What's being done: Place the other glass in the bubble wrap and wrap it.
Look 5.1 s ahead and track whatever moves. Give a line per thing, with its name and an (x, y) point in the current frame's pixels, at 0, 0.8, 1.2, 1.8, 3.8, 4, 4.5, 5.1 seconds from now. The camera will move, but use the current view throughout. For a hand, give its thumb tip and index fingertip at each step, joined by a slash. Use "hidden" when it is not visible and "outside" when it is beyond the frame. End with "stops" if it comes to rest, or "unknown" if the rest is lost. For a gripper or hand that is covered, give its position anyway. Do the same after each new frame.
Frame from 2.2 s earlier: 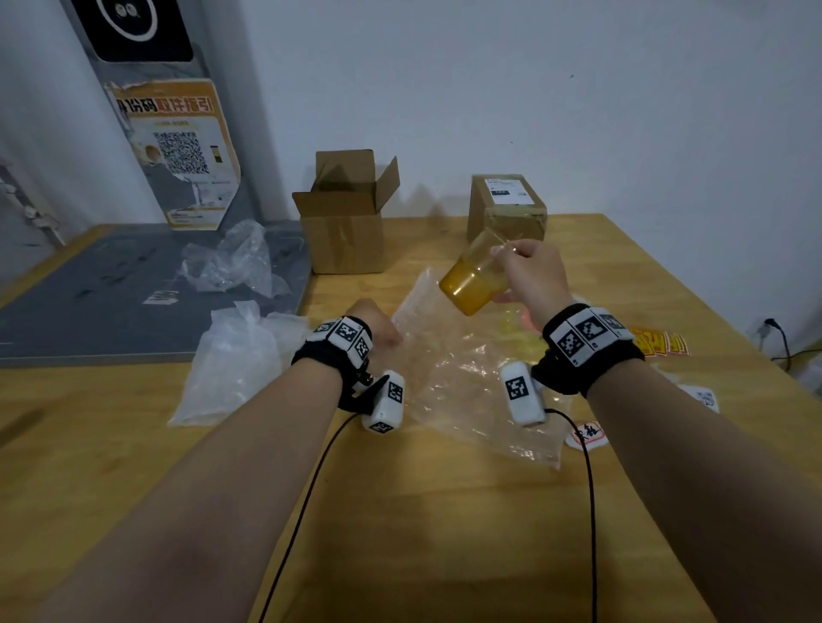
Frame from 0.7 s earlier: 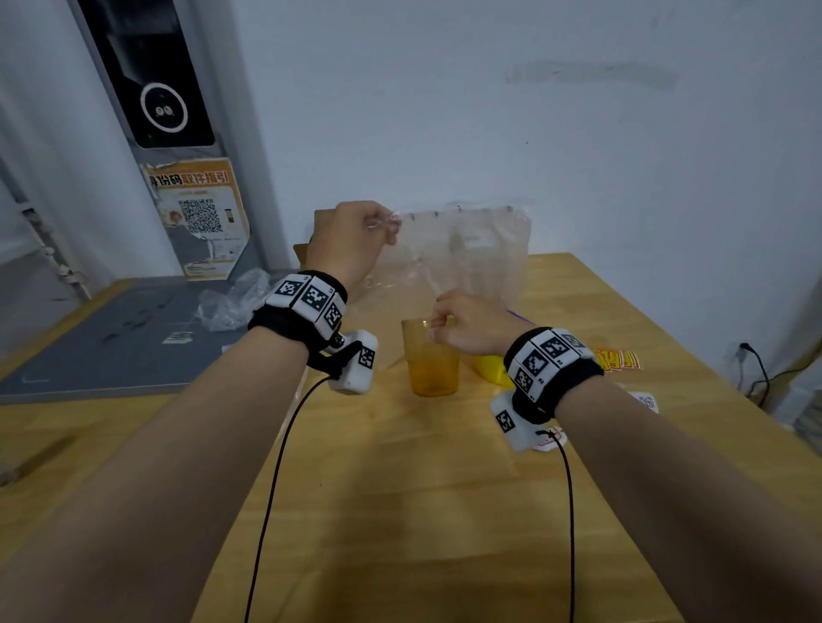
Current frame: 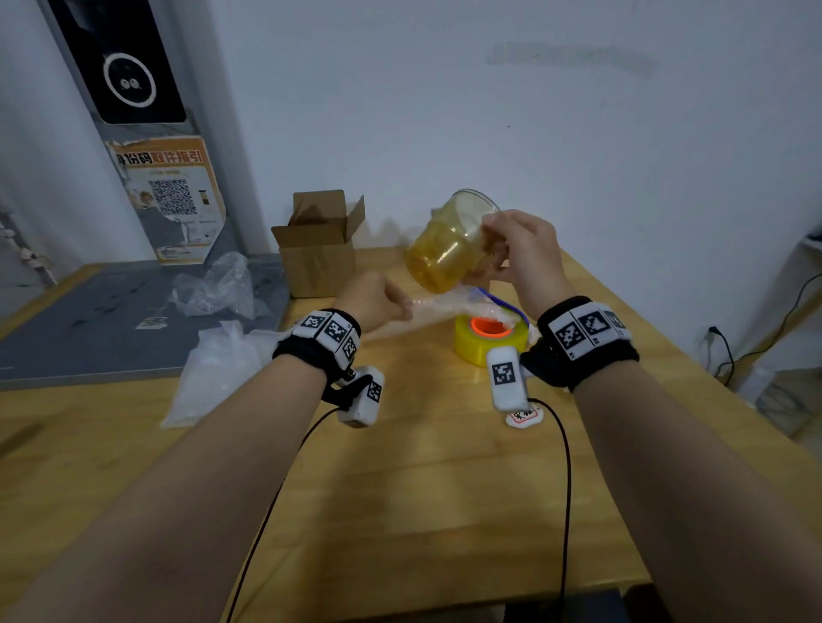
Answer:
amber drinking glass: (450, 241) (439, 340) (422, 361) (404, 308) (384, 311) (379, 326) (371, 323) (377, 349)
clear bubble wrap sheet: (439, 308) (408, 348) (415, 345) (405, 325) (385, 324) (380, 272) (373, 276) (377, 333)
left hand: (412, 311)/(409, 306) (386, 371)/(385, 363) (375, 344)/(378, 348) (379, 320)/(379, 332) (324, 322)/(324, 310) (300, 282)/(301, 285) (287, 297)/(291, 300) (286, 343)/(291, 349)
right hand: (483, 225)/(478, 236) (461, 321)/(460, 328) (440, 332)/(442, 345) (426, 306)/(420, 301) (453, 303)/(445, 308) (459, 267)/(453, 277) (450, 282)/(441, 296) (458, 314)/(460, 340)

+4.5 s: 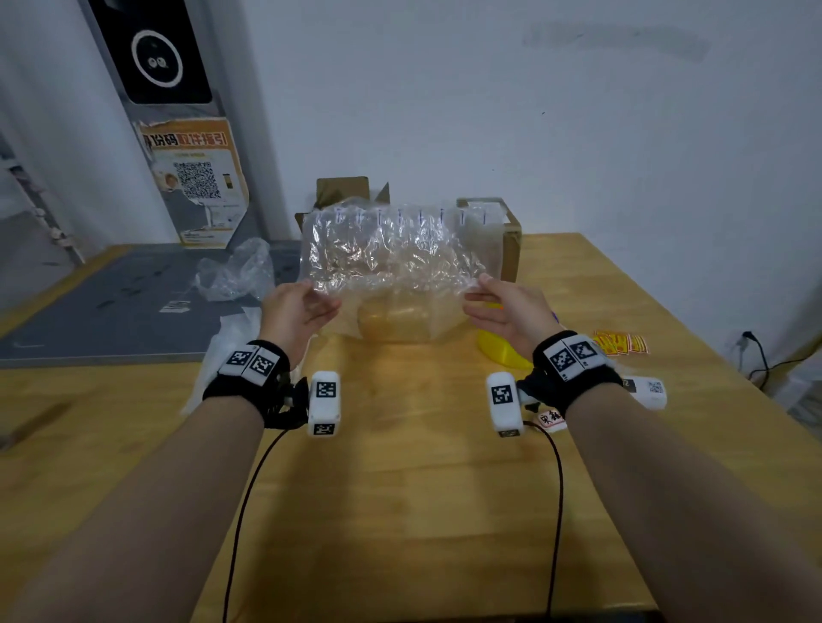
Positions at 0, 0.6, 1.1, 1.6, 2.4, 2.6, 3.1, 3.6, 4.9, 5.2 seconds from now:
amber drinking glass: (394, 316) (400, 344) (400, 380) (401, 375) (402, 367) (397, 369) (385, 341) (398, 318) (374, 311) (383, 316)
clear bubble wrap sheet: (398, 267) (401, 328) (399, 367) (407, 364) (400, 362) (396, 364) (384, 338) (394, 312) (373, 306) (382, 311)
left hand: (310, 286)/(314, 290) (307, 333)/(313, 339) (321, 378)/(306, 382) (386, 352)/(390, 335) (385, 341)/(363, 338) (385, 343)/(375, 357) (359, 312)/(370, 318) (379, 286)/(366, 298) (362, 290)/(381, 302) (381, 291)/(380, 305)
right hand: (479, 277)/(469, 290) (487, 311)/(487, 338) (480, 372)/(492, 377) (439, 342)/(433, 326) (416, 341)/(426, 353) (415, 344)/(417, 352) (402, 314)/(399, 319) (425, 296)/(415, 299) (401, 303)/(398, 303) (411, 319)/(407, 318)

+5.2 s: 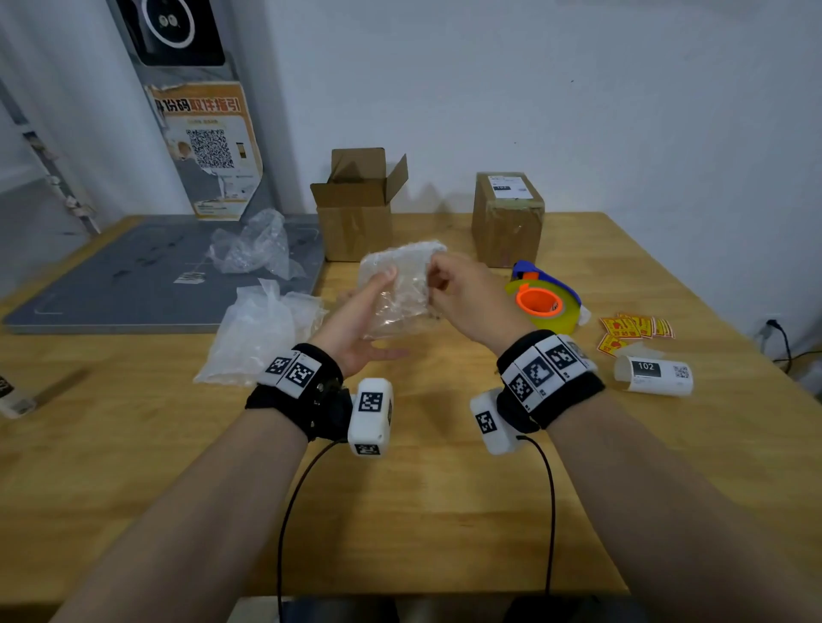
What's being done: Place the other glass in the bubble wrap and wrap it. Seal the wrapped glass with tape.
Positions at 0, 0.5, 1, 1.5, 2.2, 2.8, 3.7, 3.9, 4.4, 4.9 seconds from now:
amber drinking glass: (402, 290) (410, 302) (424, 266) (431, 287) (441, 296) (421, 313) (425, 333) stops
clear bubble wrap sheet: (401, 285) (408, 293) (424, 264) (428, 283) (439, 294) (418, 311) (421, 330) stops
blue and orange tape dispenser with yellow roll: (542, 303) (542, 303) (542, 303) (542, 303) (539, 306) (520, 258) (444, 257) (441, 256) (438, 257) (426, 260)
left hand: (401, 264)/(398, 279) (405, 268)/(369, 280) (373, 247)/(389, 237) (426, 267)/(419, 276) (426, 275)/(414, 297) (406, 288)/(395, 311) (397, 307)/(368, 333) (386, 308)/(359, 305) (373, 274)/(384, 277) (361, 287)/(369, 288)
right hand: (430, 294)/(427, 292) (431, 274)/(426, 292) (457, 256)/(446, 265) (463, 267)/(448, 274) (535, 303)/(564, 310) (521, 275)/(545, 268) (479, 264)/(471, 216) (475, 266)/(470, 194) (478, 266)/(464, 211) (464, 266)/(443, 209)

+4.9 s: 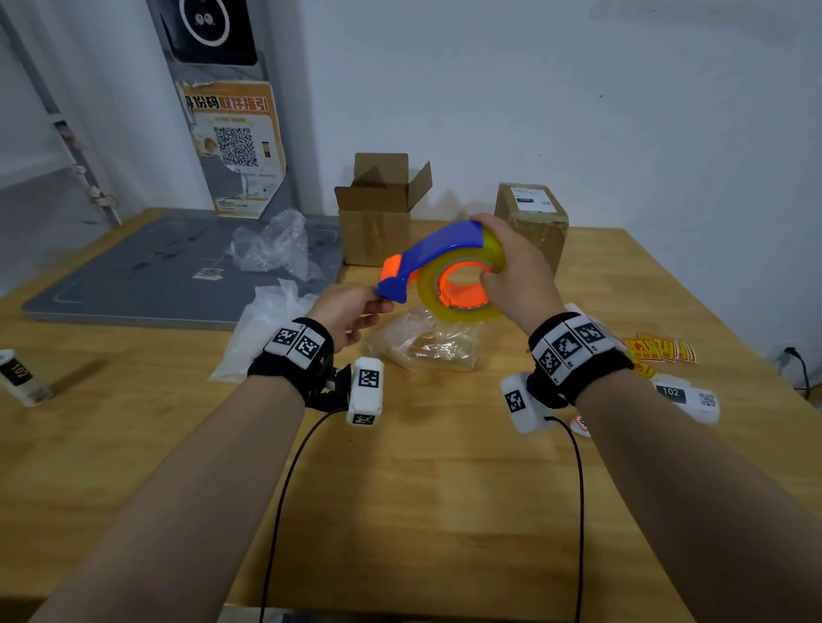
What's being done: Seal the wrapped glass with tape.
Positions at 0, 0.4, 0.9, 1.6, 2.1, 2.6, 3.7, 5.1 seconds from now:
amber drinking glass: (441, 343) (441, 343) (441, 343) (441, 343) (441, 343) (453, 341) (442, 344) (410, 272)
clear bubble wrap sheet: (430, 340) (430, 340) (430, 340) (430, 340) (430, 340) (451, 341) (440, 344) (411, 272)
blue and orange tape dispenser with yellow roll: (453, 271) (452, 272) (455, 271) (500, 277) (502, 281) (507, 280) (510, 280) (491, 253)
left hand: (382, 294)/(390, 295) (375, 298)/(381, 304) (372, 299)/(390, 298) (388, 320)/(394, 333) (399, 323)/(363, 304) (454, 346)/(437, 304) (444, 358)/(422, 306) (427, 240)/(402, 243)
right hand: (488, 278)/(471, 220) (484, 275)/(476, 232) (483, 277)/(490, 255) (529, 281)/(528, 233) (529, 282)/(533, 240) (530, 281)/(536, 243) (545, 278)/(505, 223) (503, 264)/(523, 211)

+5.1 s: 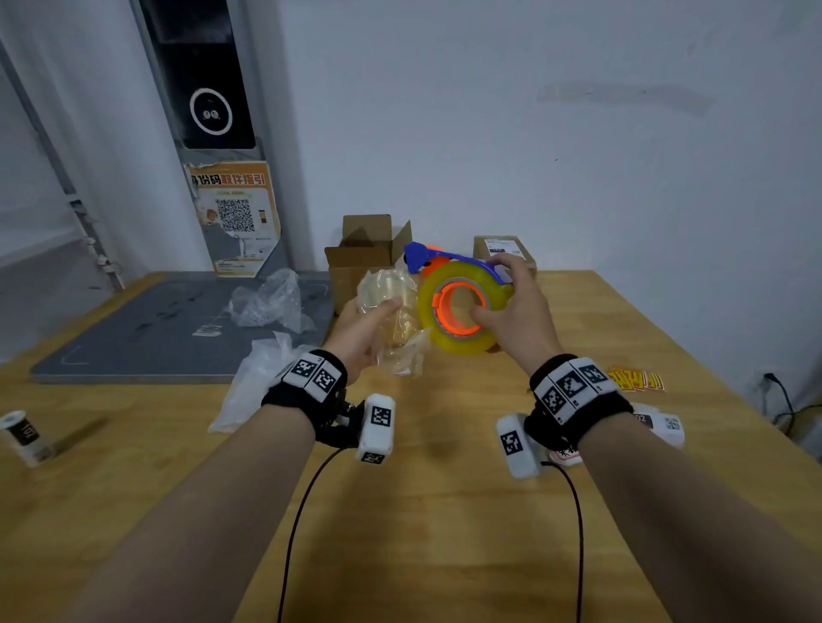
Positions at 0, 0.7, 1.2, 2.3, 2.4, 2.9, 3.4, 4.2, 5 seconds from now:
amber drinking glass: (393, 320) (377, 308) (373, 311) (356, 279) (361, 282) (372, 328) (380, 353) (375, 359) (379, 365)
clear bubble wrap sheet: (393, 320) (376, 308) (372, 311) (355, 278) (361, 279) (372, 326) (379, 351) (375, 359) (379, 365)
blue and orange tape dispenser with yellow roll: (460, 301) (436, 287) (442, 284) (448, 340) (447, 336) (434, 329) (440, 336) (420, 330) (434, 348)
left hand: (405, 292)/(385, 295) (399, 294)/(349, 279) (398, 288)/(348, 276) (352, 262)/(372, 297) (350, 261)/(370, 291) (384, 301)/(389, 329) (378, 328)/(366, 358) (366, 315)/(362, 325) (371, 342)/(375, 306)
right hand: (474, 310)/(485, 264) (453, 301)/(456, 249) (454, 287)/(452, 241) (460, 353)/(458, 307) (458, 349)/(461, 302) (446, 340)/(448, 294) (445, 344)/(457, 304) (434, 333)/(425, 294) (447, 366)/(445, 322)

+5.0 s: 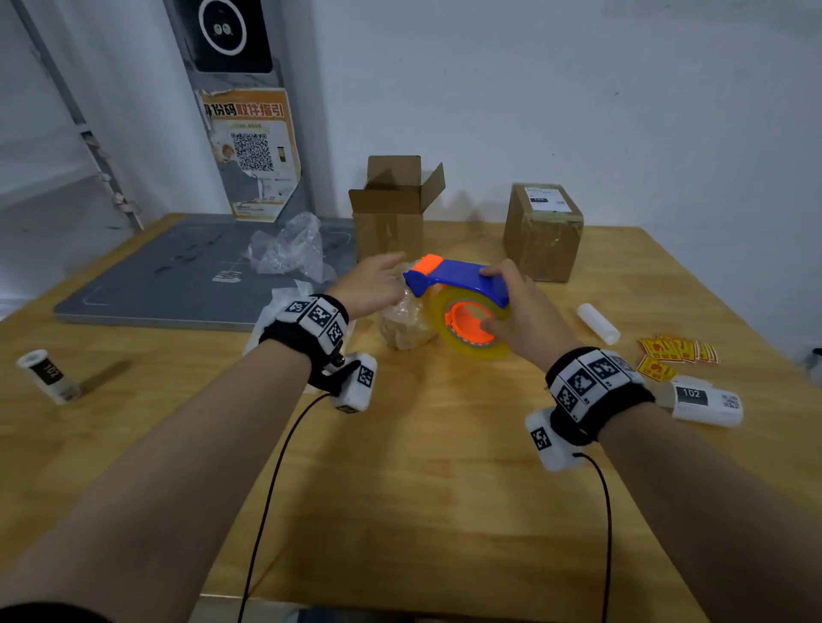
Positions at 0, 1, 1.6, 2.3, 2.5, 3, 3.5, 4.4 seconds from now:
amber drinking glass: (406, 321) (432, 305) (444, 321) (448, 311) (448, 294) (425, 288) (422, 289) (428, 309)
clear bubble wrap sheet: (406, 321) (431, 302) (444, 321) (448, 310) (448, 294) (425, 286) (423, 288) (428, 309)
blue and orange tape dispenser with yellow roll: (467, 306) (531, 315) (506, 314) (540, 349) (526, 324) (498, 308) (510, 346) (510, 320)
left hand: (398, 296)/(404, 257) (438, 288)/(420, 296) (469, 320)/(453, 283) (454, 302)/(445, 279) (441, 281)/(434, 271) (414, 274)/(403, 287) (409, 275)/(395, 287) (402, 294)/(404, 297)
right hand: (480, 325)/(481, 278) (547, 327)/(535, 268) (523, 328)/(510, 273) (558, 353)/(537, 297) (544, 337)/(530, 278) (511, 315)/(502, 253) (525, 349)/(512, 301) (508, 314)/(526, 315)

